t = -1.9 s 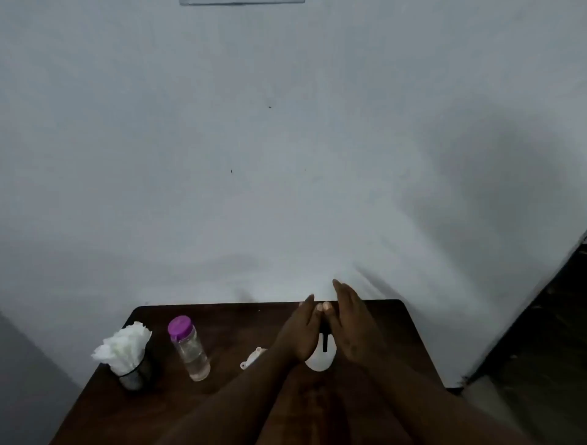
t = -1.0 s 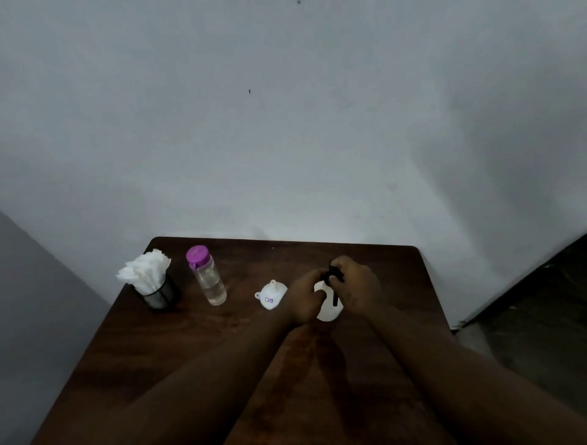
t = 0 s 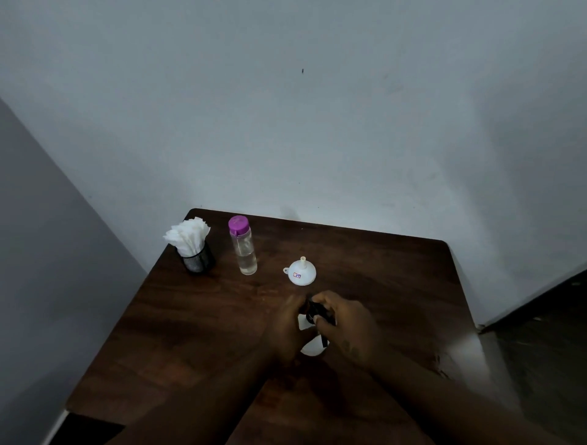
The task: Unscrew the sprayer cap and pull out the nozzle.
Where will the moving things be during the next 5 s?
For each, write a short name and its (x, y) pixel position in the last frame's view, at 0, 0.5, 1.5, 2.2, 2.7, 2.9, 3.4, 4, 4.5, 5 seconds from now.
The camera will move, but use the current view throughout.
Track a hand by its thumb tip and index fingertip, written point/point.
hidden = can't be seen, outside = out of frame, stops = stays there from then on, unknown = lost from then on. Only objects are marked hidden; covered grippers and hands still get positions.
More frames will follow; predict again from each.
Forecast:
white translucent spray bottle body: (313, 339) (313, 346) (317, 344) (319, 347) (324, 348) (320, 346) stops
left hand: (321, 322)/(315, 302) (311, 328)/(309, 306) (320, 325)/(322, 311) (318, 327)/(325, 316) (328, 328)/(314, 320) (320, 331)/(322, 314) (327, 336)/(320, 309) (318, 330)/(321, 318) (319, 330)/(320, 320) (319, 327)/(318, 321)
right hand: (316, 317)/(310, 301) (308, 322)/(315, 307) (325, 338)/(326, 306) (314, 335)/(319, 321) (318, 336)/(315, 328) (314, 328)/(313, 325) (317, 332)/(314, 327) (313, 333)/(315, 327) stops

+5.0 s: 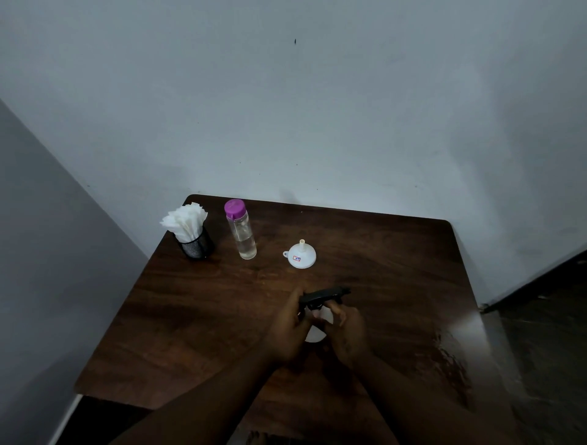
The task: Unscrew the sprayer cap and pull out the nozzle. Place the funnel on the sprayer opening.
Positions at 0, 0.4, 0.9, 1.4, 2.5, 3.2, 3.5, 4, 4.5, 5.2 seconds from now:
black spray nozzle with tube: (322, 297) (324, 299) (322, 296) (331, 287) (422, 241) (409, 305) (415, 329) (405, 357) (405, 371) (395, 371)
right hand: (310, 313)/(313, 310) (313, 316)/(313, 310) (317, 318)/(318, 307) (315, 302)/(321, 300) (409, 261)/(404, 245) (394, 327)/(391, 305) (390, 348)/(394, 321) (407, 344)/(394, 345) (398, 380)/(402, 385) (350, 287)/(348, 287)

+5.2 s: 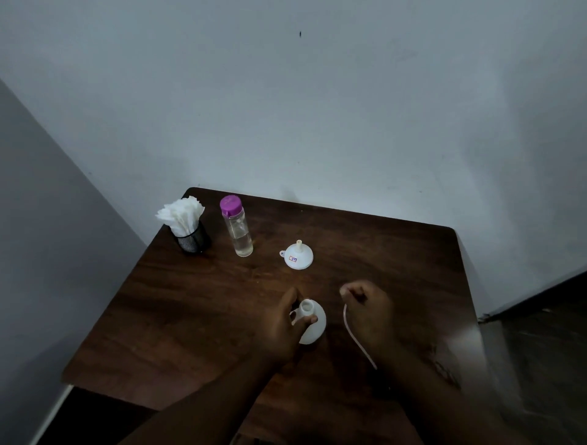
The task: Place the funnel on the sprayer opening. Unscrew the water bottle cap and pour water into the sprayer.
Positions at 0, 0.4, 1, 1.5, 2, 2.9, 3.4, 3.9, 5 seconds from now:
white plastic funnel: (298, 256) (295, 255) (301, 260) (308, 277) (306, 277) (307, 298) stops
clear water bottle: (238, 234) (238, 234) (238, 234) (238, 234) (238, 234) (238, 234) (238, 234) (238, 234) (279, 232)
purple bottle cap: (230, 205) (230, 205) (230, 205) (230, 205) (230, 205) (230, 205) (230, 205) (230, 205) (268, 192)
left hand: (316, 314)/(305, 311) (316, 308)/(307, 299) (318, 317)/(305, 296) (284, 273)/(283, 260) (283, 273)/(286, 269) (288, 291)/(289, 289) (278, 282)/(270, 270) (243, 235)/(217, 221) (276, 201)/(267, 182)
right hand: (343, 293)/(342, 293) (294, 246)/(298, 234) (315, 243)/(314, 240) (332, 256)/(325, 257) (335, 261)/(329, 264) (329, 295)/(325, 289) (333, 272)/(330, 269) (255, 221)/(259, 216) (256, 222)/(270, 210)

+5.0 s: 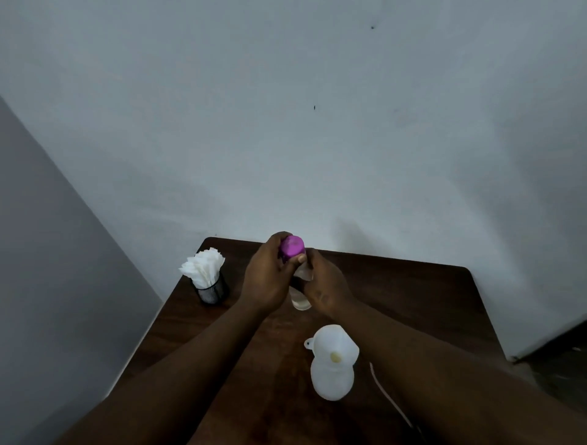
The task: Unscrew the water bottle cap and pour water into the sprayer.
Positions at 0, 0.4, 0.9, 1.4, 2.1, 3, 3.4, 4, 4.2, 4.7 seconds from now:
clear water bottle: (301, 282) (329, 287) (348, 289) (355, 290) (356, 292) (361, 287) (362, 287) (367, 288) stops
purple bottle cap: (293, 246) (323, 249) (356, 251) (363, 252) (364, 254) (368, 253) (367, 254) (378, 254) (380, 257) (381, 260)
left hand: (302, 255)/(293, 237) (346, 255)/(317, 240) (369, 265)/(342, 240) (375, 257)/(350, 227) (381, 266)/(352, 235) (377, 266)/(370, 233) (374, 275)/(370, 233) (379, 265)/(375, 241) (393, 281)/(371, 217) (381, 277)/(384, 223)
right hand: (283, 275)/(295, 262) (315, 280)/(329, 267) (340, 282)/(352, 263) (346, 283)/(359, 267) (345, 287)/(359, 266) (351, 285)/(363, 266) (351, 285)/(364, 269) (357, 284)/(371, 265) (359, 289)/(371, 262) (358, 292)/(372, 268)

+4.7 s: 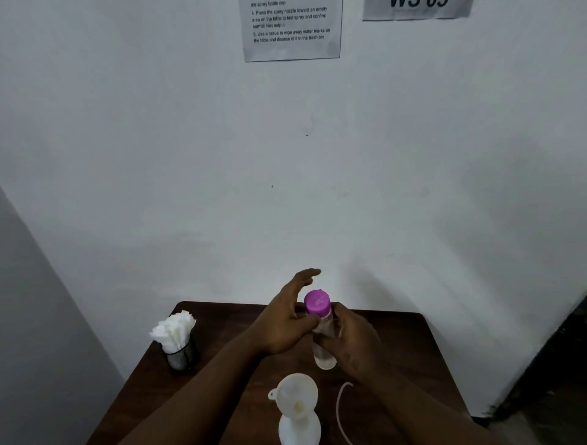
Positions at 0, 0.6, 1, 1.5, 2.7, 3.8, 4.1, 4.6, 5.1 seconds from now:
clear water bottle: (323, 338) (322, 336) (322, 341) (323, 359) (336, 373) (345, 388) (351, 386) (357, 385) (358, 380)
purple bottle cap: (317, 302) (307, 296) (270, 326) (218, 428) (220, 440) stops
left hand: (322, 318)/(321, 273) (321, 297)/(300, 299) (277, 321)/(267, 316) (236, 439)/(222, 420) (251, 420)/(252, 407) (276, 382)/(270, 399) (276, 381)/(272, 398) (277, 381)/(275, 396) (278, 380)/(276, 395)
right hand: (308, 334)/(321, 313) (310, 335)/(323, 319) (308, 344)/(325, 331) (311, 363)/(326, 346) (321, 377)/(332, 350) (338, 410)/(332, 368) (344, 410)/(335, 368) (351, 411)/(341, 370) (353, 408)/(342, 367)

